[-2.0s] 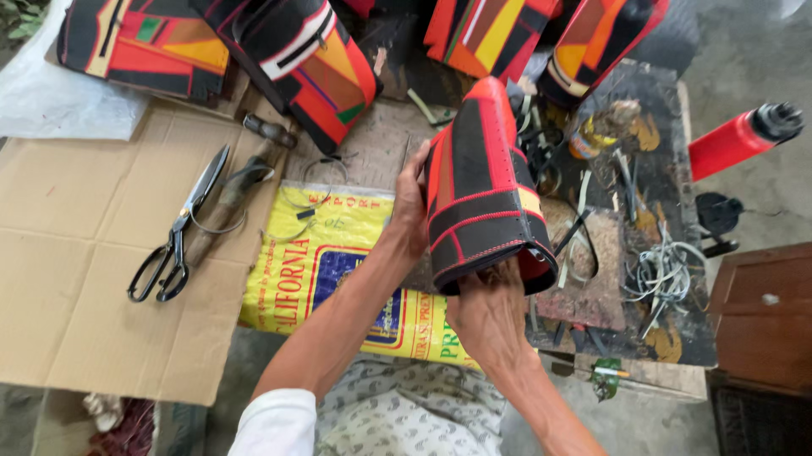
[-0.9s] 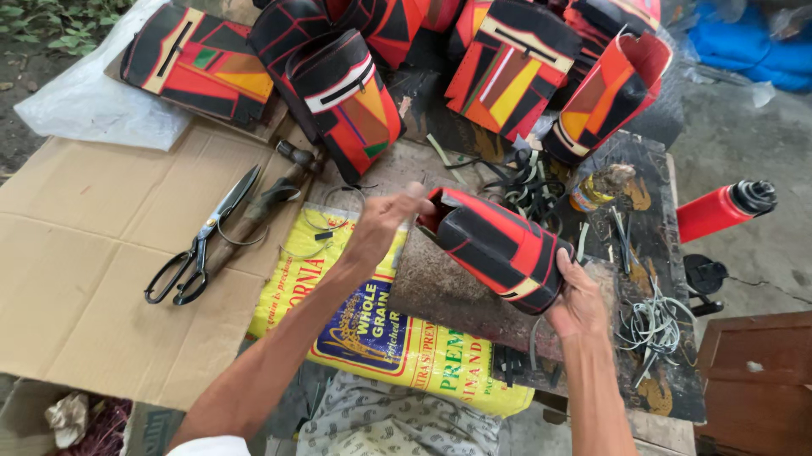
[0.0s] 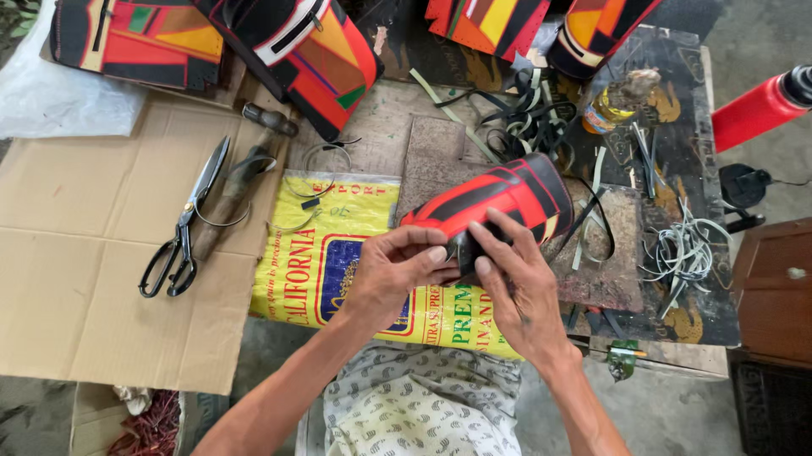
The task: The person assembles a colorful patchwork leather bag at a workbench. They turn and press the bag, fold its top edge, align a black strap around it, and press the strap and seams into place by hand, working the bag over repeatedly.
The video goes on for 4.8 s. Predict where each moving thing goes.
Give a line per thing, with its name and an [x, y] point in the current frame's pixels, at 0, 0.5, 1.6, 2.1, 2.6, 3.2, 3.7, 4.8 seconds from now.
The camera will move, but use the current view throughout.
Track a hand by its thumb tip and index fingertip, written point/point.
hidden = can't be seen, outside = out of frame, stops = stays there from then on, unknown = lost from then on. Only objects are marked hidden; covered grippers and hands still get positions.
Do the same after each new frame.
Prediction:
red and black patchwork leather bag: [495, 213] [490, 203] [490, 188] [491, 186] [488, 189] [480, 205] [482, 209] [491, 242]
left hand: [436, 255]/[441, 242] [453, 238]/[459, 221] [476, 209]/[478, 192] [481, 208]/[483, 192] [477, 214]/[479, 202] [457, 247]/[453, 229] [459, 254]/[454, 248] [454, 314]/[455, 306]
right hand: [483, 261]/[474, 225] [491, 248]/[491, 209] [500, 219]/[499, 186] [501, 214]/[499, 186] [493, 219]/[490, 195] [476, 244]/[472, 213] [471, 250]/[474, 232] [468, 309]/[486, 322]

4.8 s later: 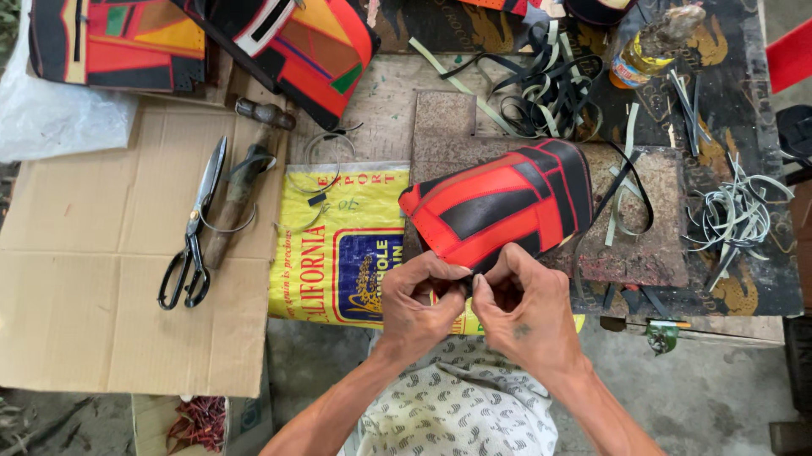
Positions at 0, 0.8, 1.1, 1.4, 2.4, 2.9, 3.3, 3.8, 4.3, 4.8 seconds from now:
red and black patchwork leather bag: [499, 209] [501, 195] [491, 183] [482, 177] [508, 191] [501, 199] [498, 200] [510, 199] stops
left hand: [464, 286]/[465, 278] [454, 185]/[468, 157] [450, 184]/[457, 151] [473, 204]/[481, 188] [500, 218]/[501, 220] [503, 233]/[498, 237] [501, 237]/[494, 243] [496, 208]/[503, 209] [494, 207]/[496, 200] [475, 191]/[463, 186]
right hand: [478, 280]/[498, 292] [498, 252]/[502, 158] [490, 217]/[495, 141] [504, 218]/[510, 139] [531, 214]/[515, 181] [525, 230]/[514, 208] [519, 239]/[514, 220] [529, 209]/[508, 178] [521, 205]/[502, 168] [517, 206]/[497, 164]

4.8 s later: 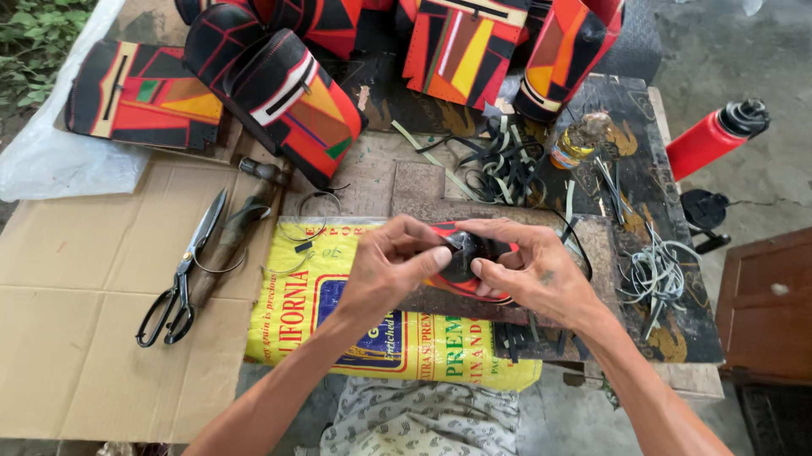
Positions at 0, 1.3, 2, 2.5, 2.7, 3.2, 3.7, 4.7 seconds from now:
red and black patchwork leather bag: [467, 261] [467, 256] [466, 255] [463, 254] [460, 250] [464, 255] [459, 266] [452, 270]
left hand: [441, 255]/[430, 250] [459, 260]/[434, 246] [456, 262]/[453, 254] [460, 259]/[437, 256] [463, 264]/[443, 262] [451, 267]/[432, 252] [445, 301]/[441, 289] [460, 308]/[452, 304]
right hand: [476, 269]/[459, 233] [475, 258]/[459, 219] [476, 262]/[459, 221] [475, 265]/[462, 226] [476, 266]/[462, 237] [479, 282]/[469, 227] [477, 309]/[464, 273] [477, 313]/[481, 258]

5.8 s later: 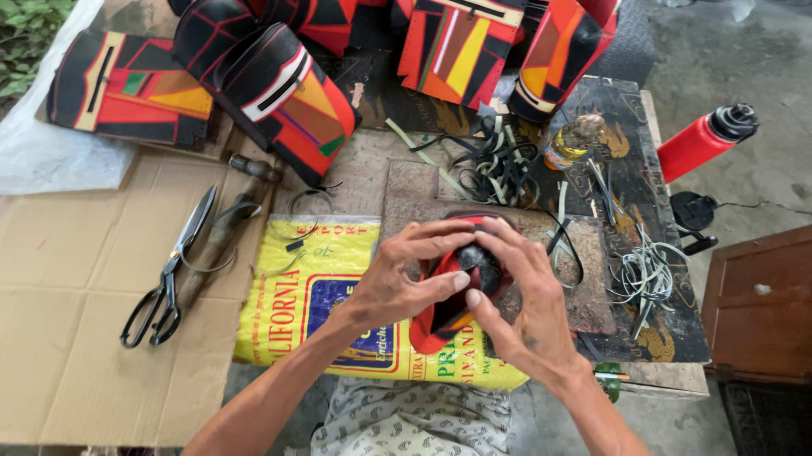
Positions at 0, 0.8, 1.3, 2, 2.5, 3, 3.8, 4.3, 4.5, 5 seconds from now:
red and black patchwork leather bag: [459, 281] [470, 295] [471, 296] [470, 300] [468, 303] [471, 302] stops
left hand: [462, 282]/[472, 237] [485, 299]/[500, 256] [489, 298]/[502, 257] [488, 278]/[499, 259] [489, 282]/[496, 261] [486, 273]/[503, 251] [492, 278]/[505, 253] [494, 280]/[506, 256] [497, 281]/[510, 256] [491, 284]/[512, 253]
right hand: [474, 296]/[480, 235] [507, 290]/[509, 242] [508, 295]/[515, 242] [514, 296]/[508, 248] [507, 288]/[505, 250] [521, 286]/[510, 243] [510, 282]/[507, 241] [516, 282]/[509, 247] [515, 282]/[511, 245] [514, 289]/[510, 248]

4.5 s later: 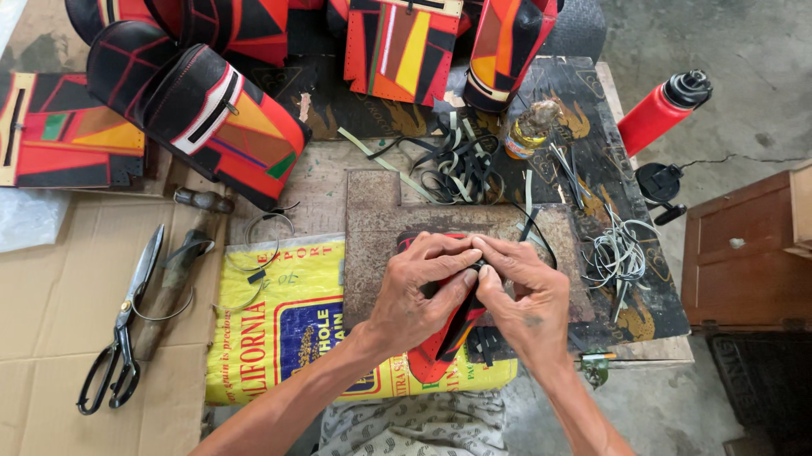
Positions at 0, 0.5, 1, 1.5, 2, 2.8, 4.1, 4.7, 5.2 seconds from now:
red and black patchwork leather bag: [444, 307] [448, 306] [451, 286] [458, 259] [468, 270] [422, 252] [393, 252] stops
left hand: [468, 276]/[478, 250] [463, 280]/[480, 246] [445, 260]/[466, 208] [443, 260]/[456, 213] [451, 276]/[465, 231] [460, 314]/[458, 270] [425, 297]/[441, 265] [422, 308]/[434, 276] [426, 309]/[431, 279]
right hand: [488, 273]/[480, 237] [487, 281]/[478, 241] [471, 284]/[468, 199] [495, 314]/[503, 276] [504, 335]/[516, 279] [479, 327]/[502, 257] [452, 305]/[471, 260] [442, 312]/[470, 274] [435, 311]/[454, 278]

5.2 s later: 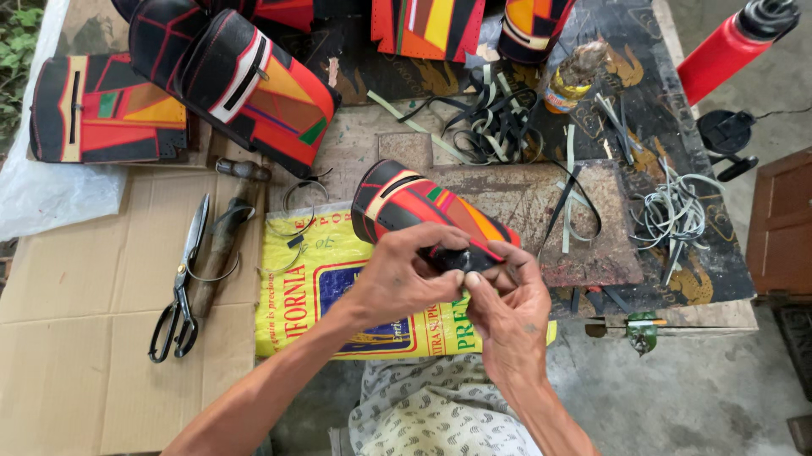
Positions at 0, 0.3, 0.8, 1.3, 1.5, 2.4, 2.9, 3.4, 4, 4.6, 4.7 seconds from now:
red and black patchwork leather bag: [429, 218] [425, 218] [401, 232] [440, 224] [443, 201] [436, 195] [436, 195] [436, 195] [459, 198] [444, 204] [441, 206]
thin black leather strap: [593, 209] [593, 209] [593, 209] [593, 209] [593, 209] [566, 211] [578, 208] [373, 244] [386, 246] [428, 289] [428, 296]
left hand: [461, 275]/[467, 245] [442, 262]/[458, 232] [432, 304]/[442, 275] [449, 312]/[461, 288] [419, 284]/[427, 260] [549, 212]/[538, 215] [580, 176]/[586, 169] [375, 185]/[375, 189] [413, 168]/[416, 181] [426, 299]/[433, 302] [430, 303]/[435, 306]
right hand: [472, 277]/[490, 244] [465, 280]/[475, 239] [459, 294]/[467, 270] [472, 304]/[480, 264] [451, 285]/[461, 242] [575, 232]/[592, 214] [577, 227]/[579, 214] [496, 298]/[503, 272] [480, 283]/[514, 229] [468, 285]/[469, 248] [460, 289]/[461, 249]

